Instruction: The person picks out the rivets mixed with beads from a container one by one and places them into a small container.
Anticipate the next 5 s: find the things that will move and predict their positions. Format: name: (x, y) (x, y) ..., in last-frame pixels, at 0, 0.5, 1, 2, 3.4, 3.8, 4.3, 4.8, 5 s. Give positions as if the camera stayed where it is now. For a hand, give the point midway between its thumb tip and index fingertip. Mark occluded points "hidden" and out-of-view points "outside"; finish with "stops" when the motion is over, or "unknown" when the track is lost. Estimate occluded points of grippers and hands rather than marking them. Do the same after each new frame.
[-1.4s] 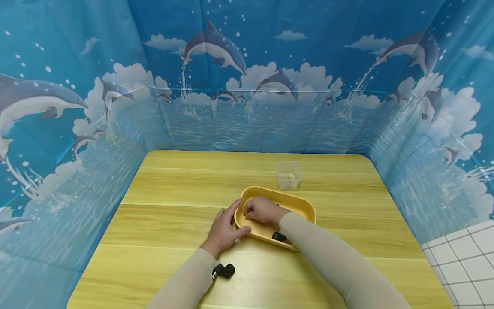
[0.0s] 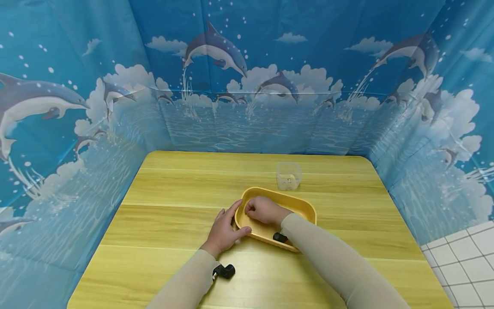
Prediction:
small metal rivet: hidden hidden hidden (246, 213) (275, 176) (287, 170) (291, 168) hidden hidden
right hand: (254, 214) (254, 215) (254, 215) (253, 215) (282, 177) (295, 170) (299, 167) stops

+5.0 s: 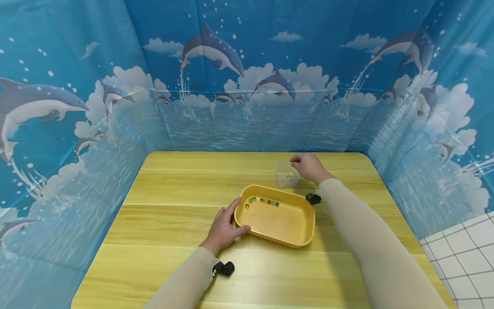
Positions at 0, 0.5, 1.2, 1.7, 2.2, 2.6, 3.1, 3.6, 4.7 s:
right hand: (298, 163) (286, 167) (264, 188) (260, 193) (258, 196) (259, 198) (259, 200) stops

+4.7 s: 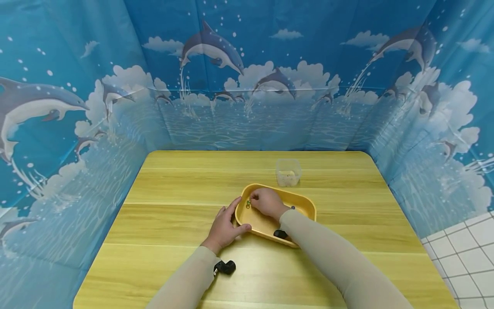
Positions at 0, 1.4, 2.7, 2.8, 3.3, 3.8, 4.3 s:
small metal rivet: (251, 200) (253, 196) (288, 163) (289, 163) (290, 161) hidden hidden
right hand: (258, 202) (261, 197) (296, 163) stops

